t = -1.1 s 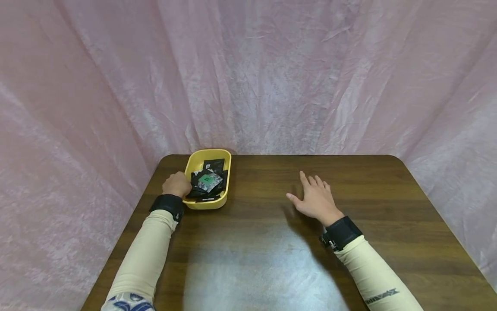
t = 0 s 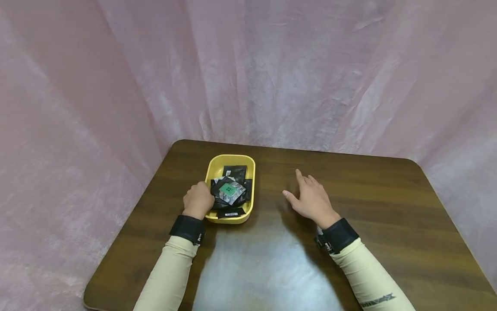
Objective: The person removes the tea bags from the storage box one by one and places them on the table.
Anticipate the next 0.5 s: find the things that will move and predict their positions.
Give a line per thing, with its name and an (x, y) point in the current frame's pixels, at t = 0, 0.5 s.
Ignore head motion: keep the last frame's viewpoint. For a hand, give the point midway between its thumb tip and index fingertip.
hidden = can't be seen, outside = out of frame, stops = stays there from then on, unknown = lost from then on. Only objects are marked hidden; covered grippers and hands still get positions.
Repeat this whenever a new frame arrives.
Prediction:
right hand: (288, 181) (258, 177)

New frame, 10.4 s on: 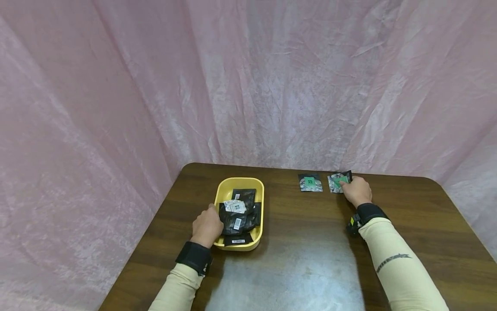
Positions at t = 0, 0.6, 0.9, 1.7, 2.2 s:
right hand: (341, 181) (347, 182) (348, 181) (351, 180) (330, 168)

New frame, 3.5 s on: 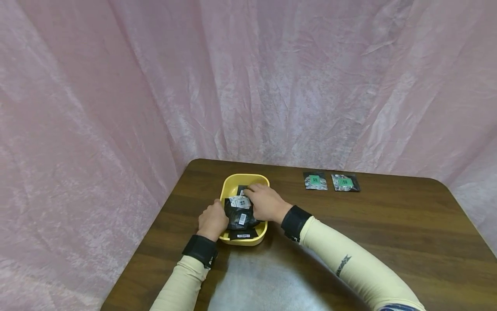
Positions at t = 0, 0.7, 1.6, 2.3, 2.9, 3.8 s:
white and black tea bag: (239, 203) (239, 204) (239, 204) (241, 203) (249, 202) (306, 185)
right hand: (246, 199) (246, 205) (245, 204) (244, 202) (253, 198) (313, 185)

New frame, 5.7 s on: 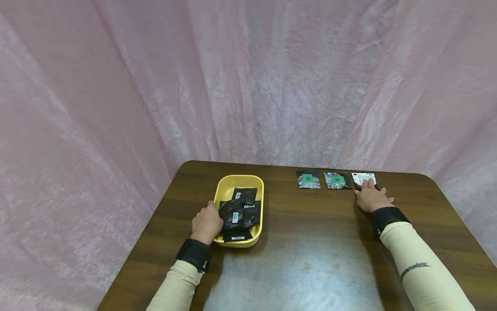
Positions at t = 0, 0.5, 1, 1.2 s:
right hand: (358, 186) (358, 187) (354, 185) (339, 177)

